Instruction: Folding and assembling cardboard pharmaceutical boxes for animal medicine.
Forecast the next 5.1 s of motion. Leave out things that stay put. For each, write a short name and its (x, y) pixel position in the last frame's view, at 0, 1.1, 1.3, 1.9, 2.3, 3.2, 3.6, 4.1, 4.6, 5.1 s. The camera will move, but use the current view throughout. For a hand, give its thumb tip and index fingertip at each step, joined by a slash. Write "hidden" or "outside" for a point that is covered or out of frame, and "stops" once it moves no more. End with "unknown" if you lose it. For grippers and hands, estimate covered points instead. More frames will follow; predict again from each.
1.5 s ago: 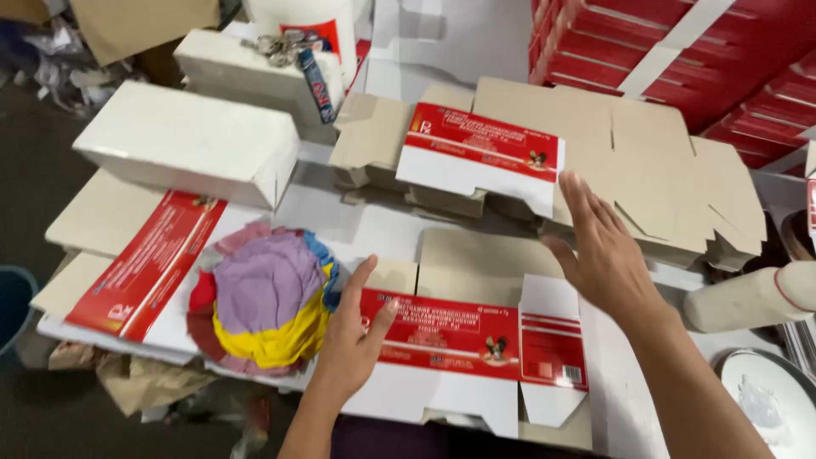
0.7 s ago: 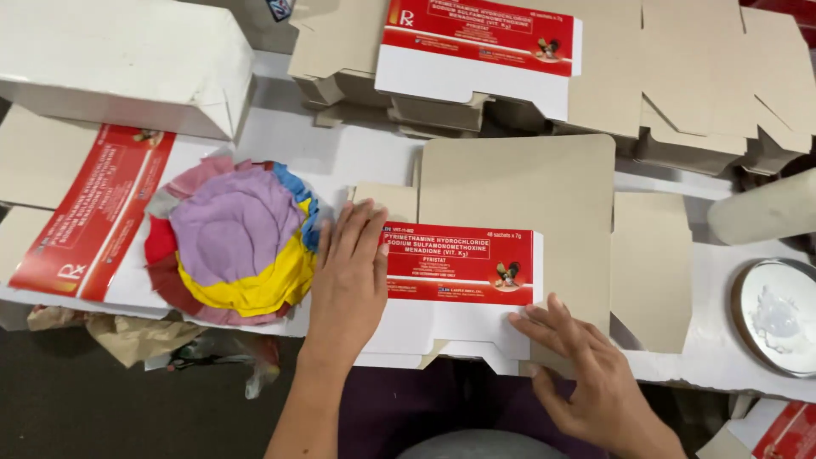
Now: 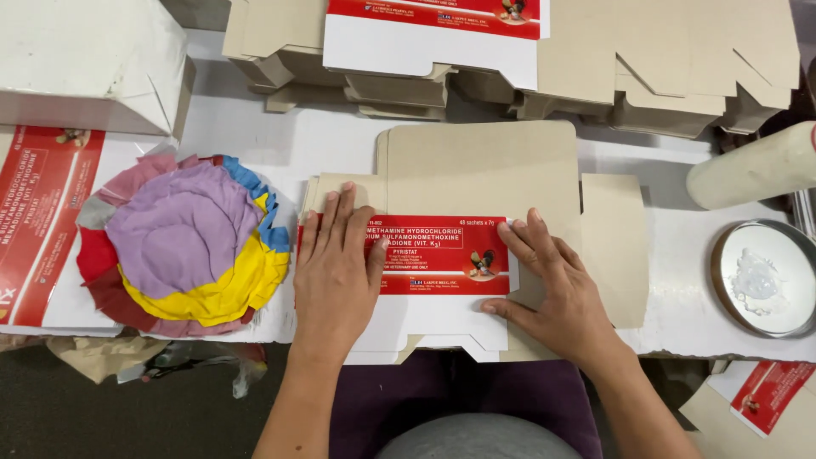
flat red-and-white medicine carton: (465, 245) (451, 256) (452, 256) (455, 260) (453, 254) (450, 247) (451, 248) (456, 247) (425, 248) (421, 247)
left hand: (382, 242)/(368, 211) (469, 245)/(458, 216) (473, 244)/(456, 217) (482, 242)/(470, 220) (480, 237)/(469, 216) (479, 233)/(466, 215) (477, 231)/(462, 215) (467, 229)/(463, 208) (466, 229)/(464, 214) (475, 233)/(462, 215)
right hand: (484, 313)/(534, 215) (698, 307)/(773, 273) (686, 313)/(738, 276) (695, 307)/(757, 294) (518, 269)/(505, 237) (518, 313)/(494, 286) (519, 320)/(491, 292) (620, 285)/(656, 241) (504, 269)/(517, 215) (464, 316)/(524, 205)

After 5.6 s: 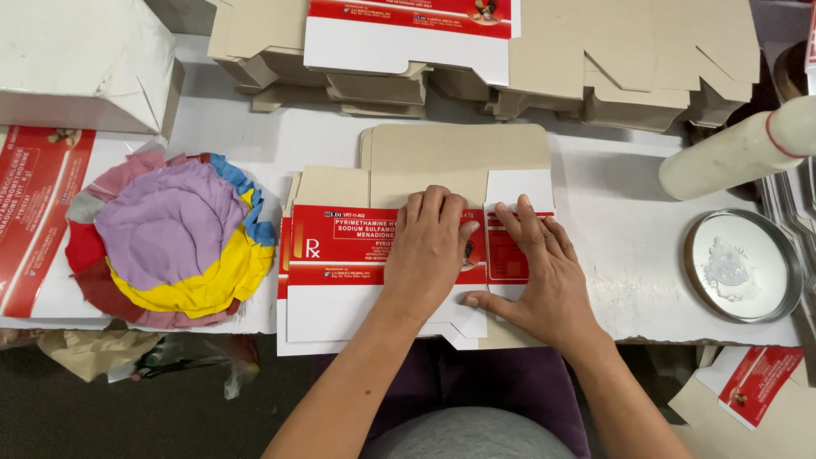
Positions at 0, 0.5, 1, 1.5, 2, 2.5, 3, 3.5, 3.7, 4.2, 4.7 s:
flat red-and-white medicine carton: (423, 242) (422, 248) (414, 254) (414, 267) (414, 270) hidden hidden hidden hidden hidden hidden
flat red-and-white medicine carton: (513, 36) (513, 36) (513, 36) (513, 36) (525, 38) (452, 272) (452, 245) (450, 240) (451, 250) (423, 253) (428, 253)
left hand: (479, 224)/(461, 208) (487, 255)/(481, 200) (458, 283)/(462, 266) (490, 308)/(474, 234) (489, 304)/(469, 232) (427, 274)/(416, 230) (297, 207)/(295, 172) (379, 239)/(365, 206) (388, 240)/(380, 196) (460, 248)/(447, 217) (468, 250)/(450, 223)
right hand: (462, 314)/(513, 203) (504, 264)/(515, 208) (493, 278)/(507, 218) (504, 108)/(512, 31) (516, 102)/(508, 37) (489, 332)/(513, 257) (483, 290)/(510, 224) (470, 315)/(513, 220) (468, 317)/(511, 228) (692, 292)/(772, 259) (687, 296)/(737, 263)

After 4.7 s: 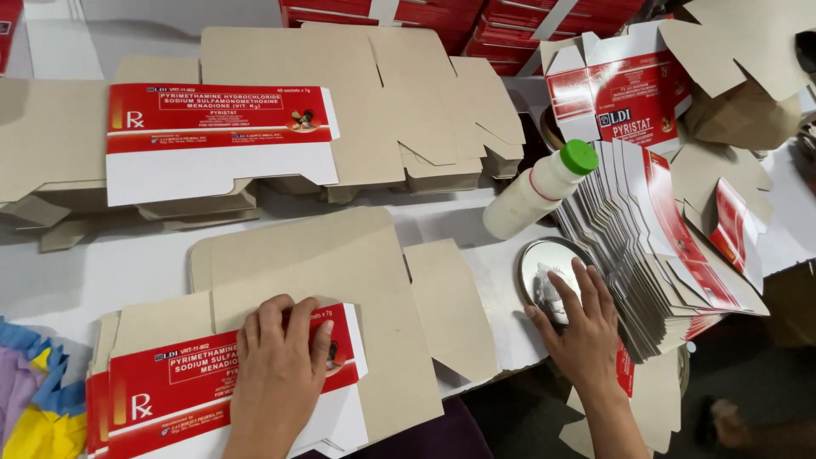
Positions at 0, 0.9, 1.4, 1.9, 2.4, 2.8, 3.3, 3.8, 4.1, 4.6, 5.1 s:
multicolored round cloth rag: (36, 393) (36, 393) (36, 393) (36, 393) (36, 393) (36, 393) (36, 393) (36, 393) (36, 393) outside (6, 454)
flat red-and-white medicine carton: (300, 338) (303, 340) (302, 334) (302, 339) (299, 338) (274, 349) (271, 338) (270, 341) (274, 346) (284, 362) (282, 356)
left hand: (330, 327)/(309, 304) (332, 318)/(314, 298) (332, 317)/(312, 295) (330, 316)/(312, 298) (320, 317)/(310, 303) (318, 316)/(307, 301) (326, 315)/(310, 297) (327, 316)/(307, 298) (315, 319)/(296, 299) (33, 364)/(22, 359) (45, 395)/outside
right hand: (530, 308)/(552, 272) (362, 329)/(340, 301) (395, 392)/(362, 365) (390, 393)/(361, 368) (480, 323)/(504, 264) (361, 337)/(351, 286) (338, 388)/(365, 274) (332, 404)/(367, 274) (335, 407)/(368, 279) (371, 347)/(366, 292) (372, 346)/(375, 288)

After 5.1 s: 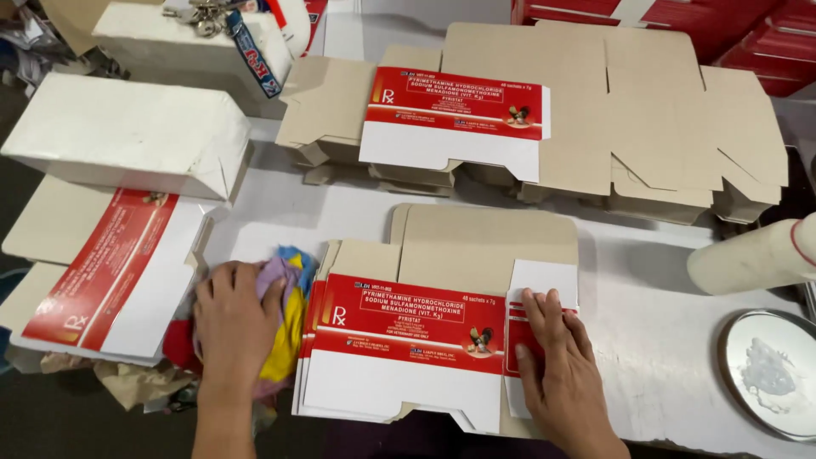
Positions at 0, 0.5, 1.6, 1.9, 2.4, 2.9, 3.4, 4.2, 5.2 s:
multicolored round cloth rag: (249, 319) (453, 304) (444, 414) (349, 405) (266, 275) stops
flat red-and-white medicine carton: (551, 117) (551, 117) (551, 117) (551, 117) (551, 117) (551, 117) (548, 117) (481, 326) (475, 309)
left hand: (282, 289)/(254, 268) (511, 347)/(495, 284) (490, 458)/(473, 442) (295, 406)/(320, 352) (482, 339)/(484, 307) (505, 386)/(501, 314) (509, 384)/(501, 313) (465, 356)/(463, 302) (395, 312)/(381, 276)
right hand: (524, 349)/(546, 294) (525, 350)/(556, 293) (533, 342)/(541, 291) (536, 346)/(548, 294) (505, 350)/(542, 297) (494, 199)/(507, 117) (530, 174)/(514, 109) (495, 403)/(491, 337) (492, 358)/(513, 286)

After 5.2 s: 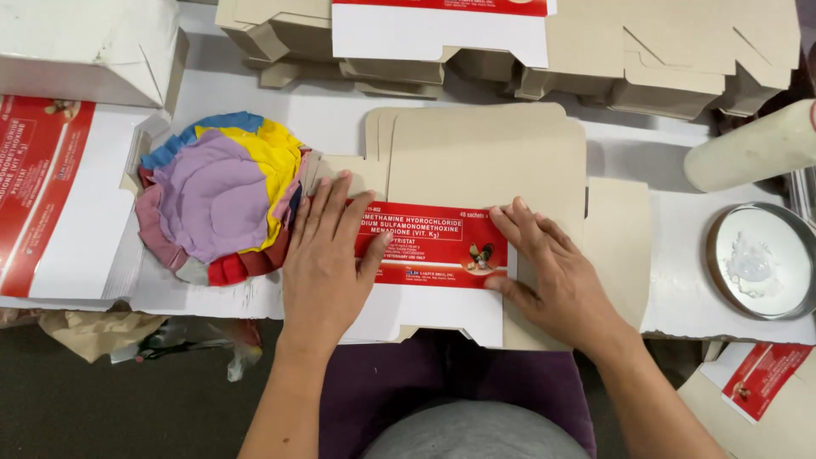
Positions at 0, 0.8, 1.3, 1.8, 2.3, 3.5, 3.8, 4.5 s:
flat red-and-white medicine carton: (465, 232) (472, 228) (435, 242) (440, 248) (452, 243) (455, 236) (457, 238) (435, 245)
left hand: (386, 234)/(368, 194) (409, 250)/(390, 186) (467, 231)/(455, 206) (471, 233)/(456, 206) (481, 230)/(466, 209) (485, 225)/(471, 205) (486, 226)/(471, 208) (478, 228)/(469, 214)
right hand: (491, 277)/(519, 197) (488, 311)/(533, 194) (662, 273)/(731, 239) (694, 289)/(744, 260) (604, 273)/(628, 233) (531, 306)/(504, 269) (538, 318)/(506, 284) (577, 296)/(616, 222)

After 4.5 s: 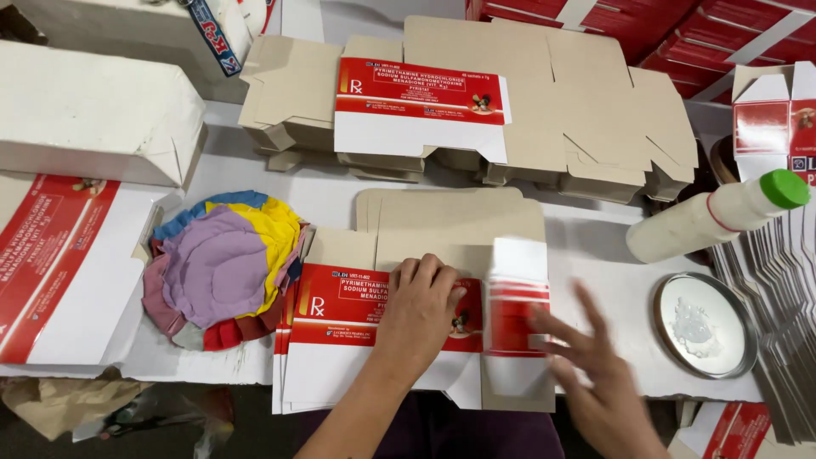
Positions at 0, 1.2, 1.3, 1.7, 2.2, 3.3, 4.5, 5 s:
flat red-and-white medicine carton: (423, 306) (421, 303) (419, 303) (419, 306) (412, 291) (412, 303) hidden hidden
flat red-and-white medicine carton: (504, 105) (504, 105) (504, 105) (504, 105) (504, 105) (508, 126) (427, 289) (432, 286)
left hand: (462, 291)/(454, 279) (473, 307)/(471, 261) (479, 314)/(474, 263) (452, 321)/(425, 327) (339, 290)/(335, 242) (472, 336)/(462, 274) (268, 244)/(273, 213) (317, 270)/(317, 242)
right hand: (552, 354)/(580, 287) (480, 329)/(502, 269) (492, 322)/(505, 269) (494, 324)/(508, 270) (452, 341)/(490, 253) (475, 193)/(475, 124) (453, 330)/(481, 261) (454, 333)/(485, 264)

